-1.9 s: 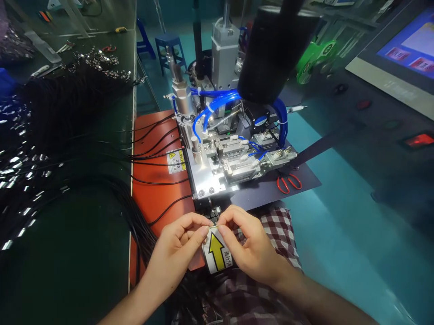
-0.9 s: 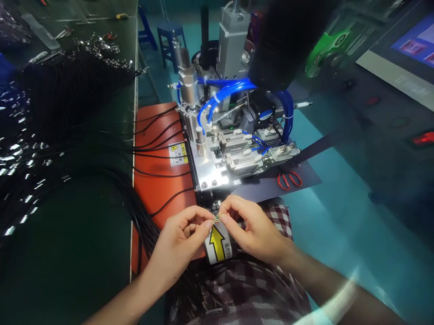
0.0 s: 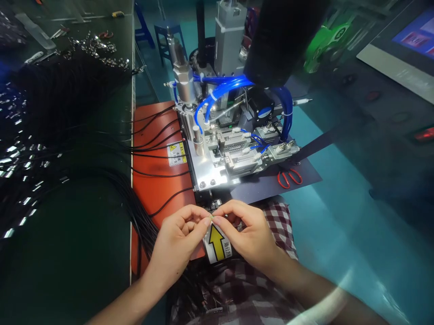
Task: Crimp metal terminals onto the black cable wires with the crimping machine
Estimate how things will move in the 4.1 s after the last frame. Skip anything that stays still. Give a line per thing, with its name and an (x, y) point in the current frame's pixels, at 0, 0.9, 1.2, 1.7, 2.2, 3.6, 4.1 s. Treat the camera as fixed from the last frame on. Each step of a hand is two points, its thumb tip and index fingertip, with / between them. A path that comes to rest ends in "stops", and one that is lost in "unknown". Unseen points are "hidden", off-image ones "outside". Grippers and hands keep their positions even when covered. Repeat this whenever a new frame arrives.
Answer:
black cable with stripped wires: (209, 219) (211, 213) (215, 204) stops
left hand: (213, 216)/(210, 221) (209, 217)/(214, 219) (204, 213)/(218, 206) stops
right hand: (217, 217)/(215, 221) (223, 206)/(228, 211) (222, 199)/(226, 206) (222, 199)/(226, 205) (223, 199)/(227, 205) (225, 198)/(226, 203) (226, 197)/(223, 203)

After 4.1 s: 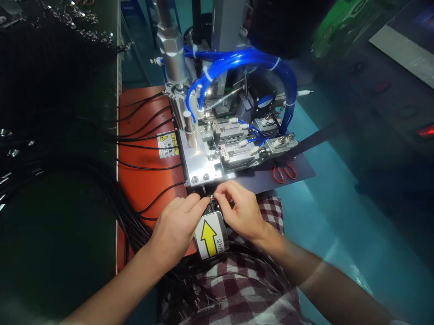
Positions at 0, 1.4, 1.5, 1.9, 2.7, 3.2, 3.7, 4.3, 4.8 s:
left hand: (199, 209)/(210, 200) (201, 208)/(208, 204) (200, 208)/(209, 203) (197, 208)/(207, 201) (197, 208)/(207, 200) (192, 218)/(206, 198) (187, 225)/(204, 202) (195, 219)/(206, 202) (200, 212)/(209, 200)

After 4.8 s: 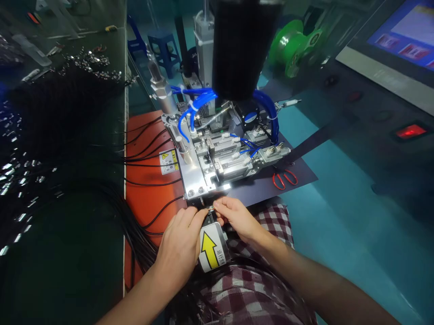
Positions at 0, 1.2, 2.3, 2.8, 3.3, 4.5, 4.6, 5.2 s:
black cable with stripped wires: (208, 210) (159, 209) stops
black cable with stripped wires: hidden hidden hidden hidden (162, 319) (193, 257) (194, 259) (205, 257)
black cable with stripped wires: hidden hidden hidden hidden outside (197, 264) (202, 265) (212, 277)
left hand: (200, 224)/(208, 211) (177, 251)/(176, 223) (168, 220)/(167, 201) (156, 290)/(165, 305) (150, 306)/(166, 318) (180, 263)/(165, 283) (185, 259)/(171, 278) (201, 256)/(198, 270)
right hand: (212, 200)/(218, 214) (236, 216)/(241, 227) (247, 225)/(251, 235) (253, 226)/(257, 238) (242, 236)/(247, 247) (226, 259)/(218, 224) (225, 261)/(215, 233) (224, 253)/(220, 245)

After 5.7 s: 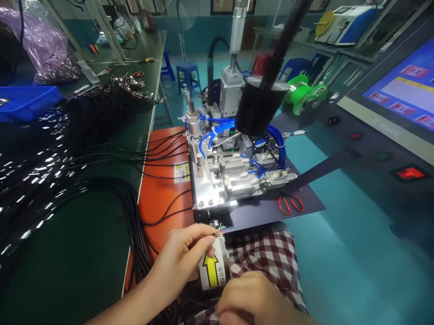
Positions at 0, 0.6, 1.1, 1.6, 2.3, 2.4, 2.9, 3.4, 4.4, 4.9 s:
black cable with stripped wires: (214, 235) (212, 236) (216, 238) (217, 250) (216, 239) (216, 239) (216, 244) (217, 248) (211, 228) (214, 223)
black cable with stripped wires: (214, 295) (216, 305) stops
left hand: (214, 235)/(217, 245) (215, 238)/(220, 229) (222, 234)/(219, 239) (223, 251)/(215, 256) (219, 239)/(218, 242) (220, 239)/(219, 242) (220, 245)/(219, 246) (221, 246)/(216, 252) (204, 231)/(210, 231) (201, 230)/(215, 224)
right hand: (225, 308)/(223, 312) (215, 237)/(219, 242) (217, 239)/(221, 249) (214, 240)/(216, 246) (224, 234)/(224, 236) (222, 236)/(223, 238) (221, 235)/(226, 245) (219, 238)/(223, 244) (223, 221)/(226, 230) (221, 217)/(224, 225)

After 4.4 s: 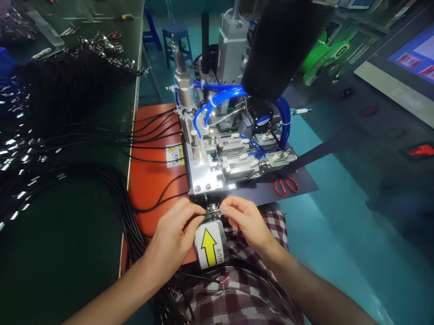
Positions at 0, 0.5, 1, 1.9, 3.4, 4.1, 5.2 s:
left hand: (201, 217)/(206, 217) (197, 216)/(212, 209) stops

